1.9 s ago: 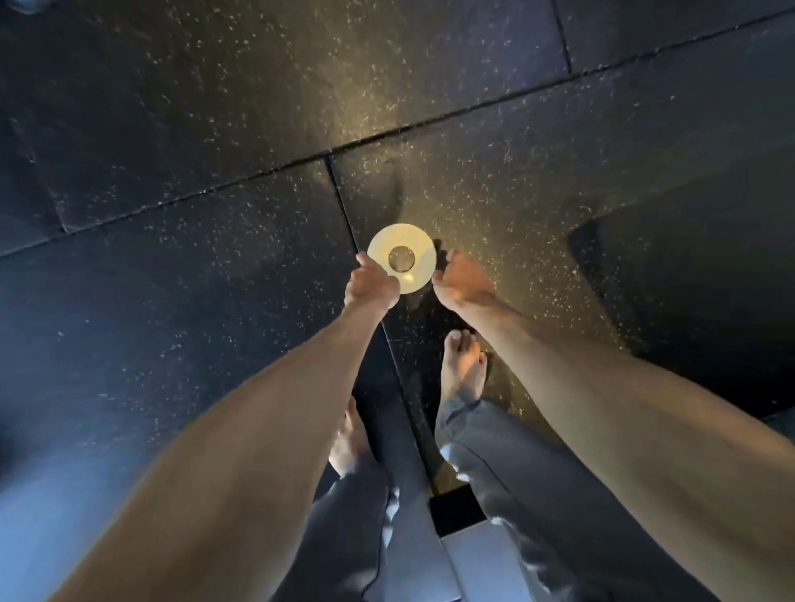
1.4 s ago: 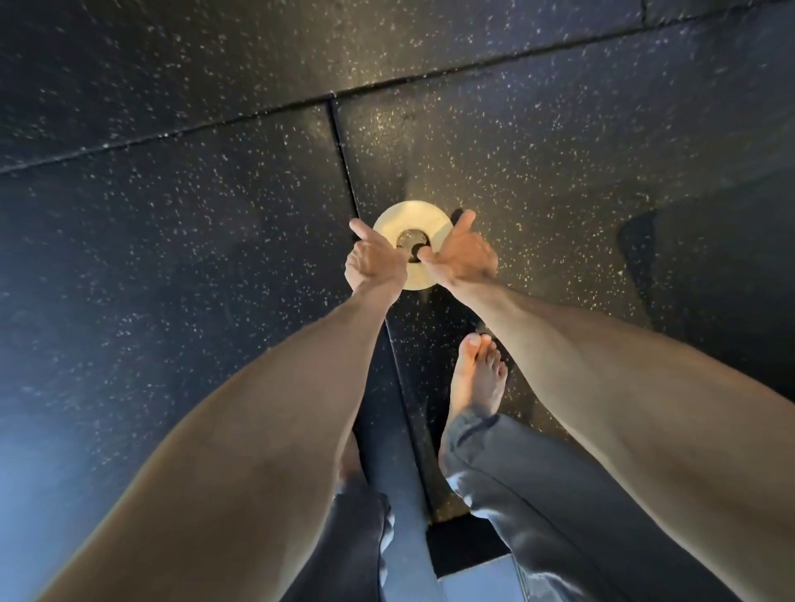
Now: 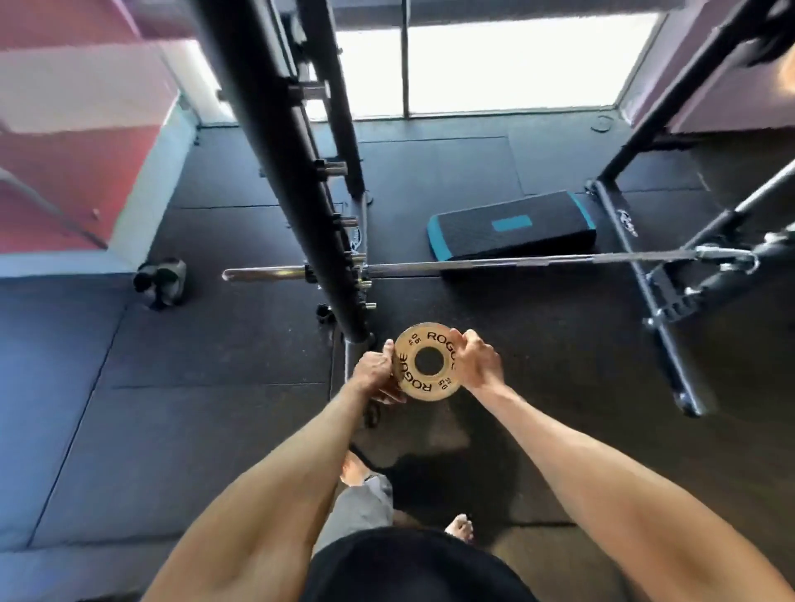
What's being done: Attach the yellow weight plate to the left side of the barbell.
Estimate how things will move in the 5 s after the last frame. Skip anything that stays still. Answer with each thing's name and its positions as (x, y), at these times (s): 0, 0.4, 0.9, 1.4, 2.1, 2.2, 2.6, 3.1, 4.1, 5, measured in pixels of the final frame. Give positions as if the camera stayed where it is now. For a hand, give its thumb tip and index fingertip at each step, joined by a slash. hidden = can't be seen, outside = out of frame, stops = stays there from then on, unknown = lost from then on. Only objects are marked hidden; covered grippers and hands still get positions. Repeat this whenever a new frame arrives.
small yellow Rogue weight plate: (429, 361) (234, 313) (53, 232) outside (122, 22) (136, 23) (192, 29) (229, 38) (261, 44) (278, 36)
left hand: (396, 349)/(395, 369) (193, 309)/(201, 334) (5, 226)/(24, 243) outside (98, 10)/(107, 9) (116, 11)/(127, 11) (186, 17)/(197, 21) (222, 33)/(236, 37) (260, 43)/(259, 47) (277, 36)/(281, 44)
right hand: (454, 327)/(456, 346) (249, 284)/(262, 302) (76, 206)/(82, 223) (7, 61)/(12, 73) (135, 23)/(145, 30) (148, 26)/(156, 28) (197, 25)/(202, 32) (230, 39)/(231, 44) (254, 43)/(254, 58) (272, 38)/(263, 46)

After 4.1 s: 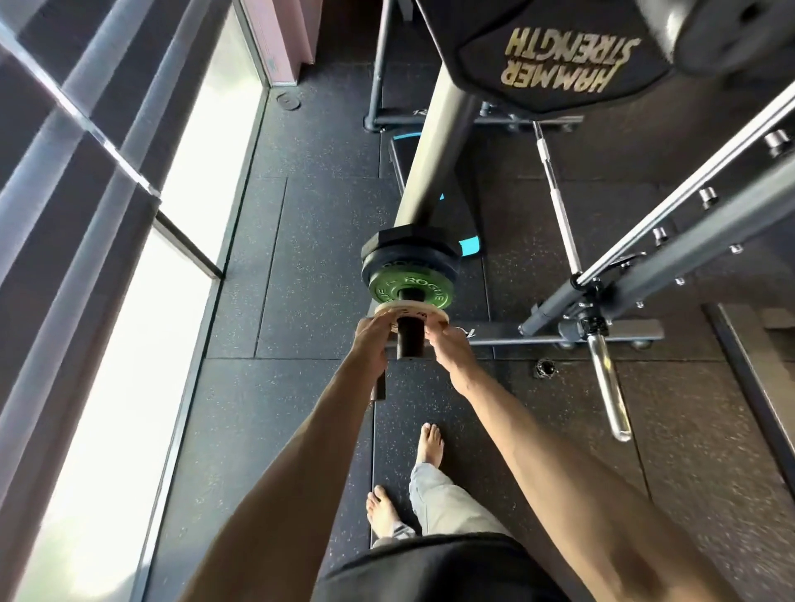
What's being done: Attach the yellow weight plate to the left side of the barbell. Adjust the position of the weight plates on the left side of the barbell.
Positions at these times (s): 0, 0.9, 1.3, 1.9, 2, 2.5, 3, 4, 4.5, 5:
small yellow Rogue weight plate: (410, 312) (410, 276) (414, 287) stops
black 5 kg Hammer Strength plate: (584, 31) (584, 31) (584, 31) (584, 31) (584, 31) outside outside outside outside outside
left hand: (401, 317)/(400, 324) (402, 280)/(398, 285) (387, 211)/(395, 221) unknown
right hand: (428, 314)/(420, 335) (427, 279)/(425, 303) (416, 239)/(429, 261) unknown

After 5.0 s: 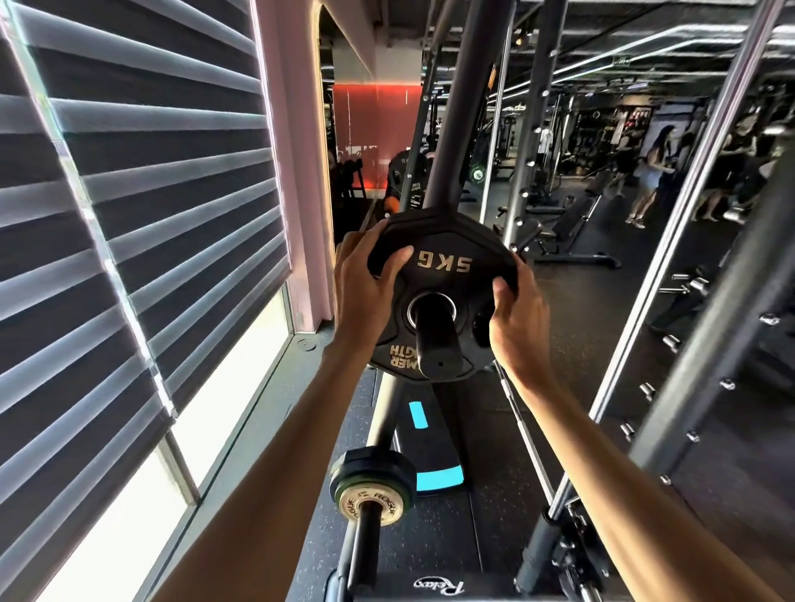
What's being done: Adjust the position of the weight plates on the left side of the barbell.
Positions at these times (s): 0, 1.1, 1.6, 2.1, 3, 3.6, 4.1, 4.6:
black 5 kg Hammer Strength plate: (432, 305) (433, 302) (417, 310) hidden hidden hidden hidden hidden
left hand: (403, 247)/(385, 221) (370, 225)/(359, 227) (231, 184)/(232, 204) (176, 385)/(172, 394) (274, 300)/(275, 303) (312, 262)/(313, 266) (334, 246)/(333, 250) (372, 239)/(371, 244)
right hand: (500, 275)/(505, 253) (499, 225)/(507, 210) (244, 185)/(254, 199) (199, 385)/(206, 394) (286, 304)/(285, 309) (323, 264)/(322, 267) (340, 248)/(339, 251) (365, 238)/(365, 243)

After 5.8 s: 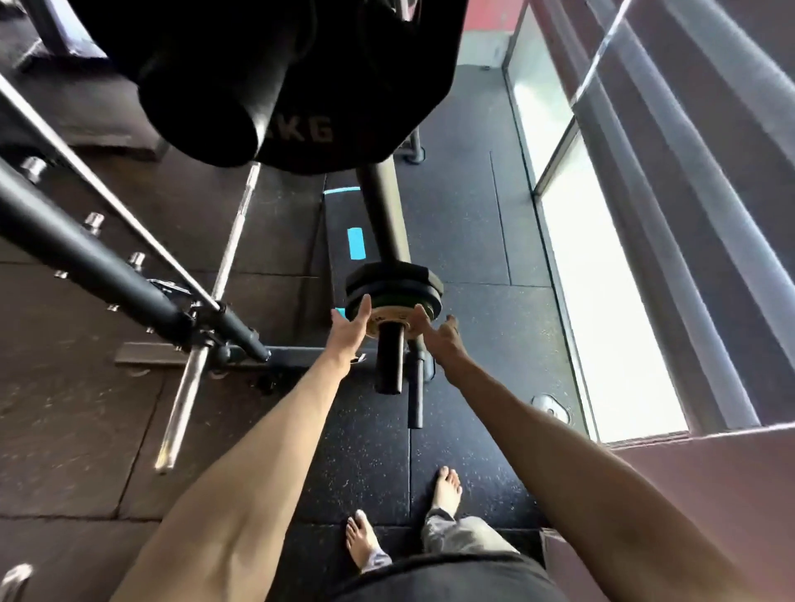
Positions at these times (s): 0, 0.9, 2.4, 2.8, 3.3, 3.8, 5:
black 5 kg Hammer Strength plate: (267, 50) (267, 50) (267, 50) (267, 50) outside outside outside
left hand: (371, 291)/(336, 310) (384, 265)/(365, 297) outside outside outside outside outside
right hand: (415, 304)/(449, 317) (415, 271)/(415, 295) outside/(604, 43) outside outside outside outside

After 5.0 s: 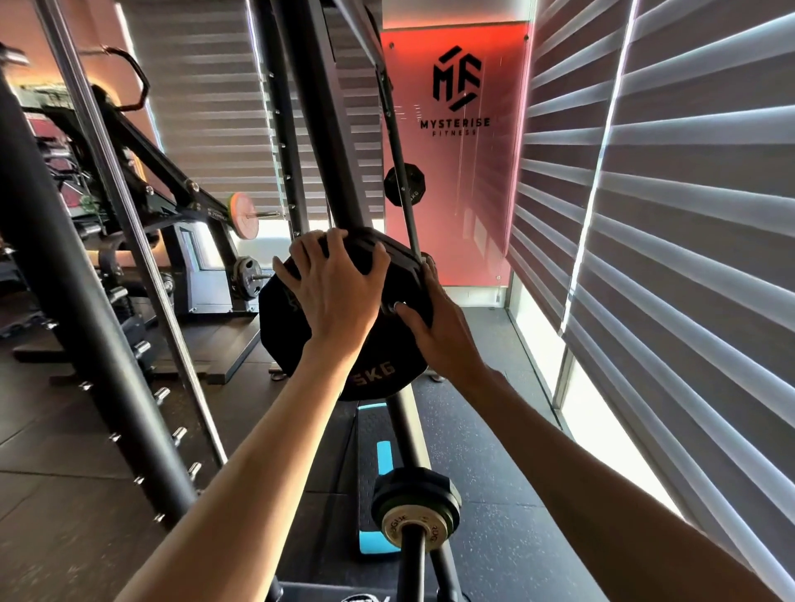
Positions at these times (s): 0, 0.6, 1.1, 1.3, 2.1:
left hand: (378, 247)/(343, 240) (390, 247)/(354, 234) (382, 246)/(349, 236) (382, 245)/(362, 236) (263, 271)/(273, 272)
right hand: (396, 299)/(423, 259) (401, 306)/(439, 274) (394, 291)/(409, 260) (399, 297)/(415, 273) (392, 264)/(401, 253)

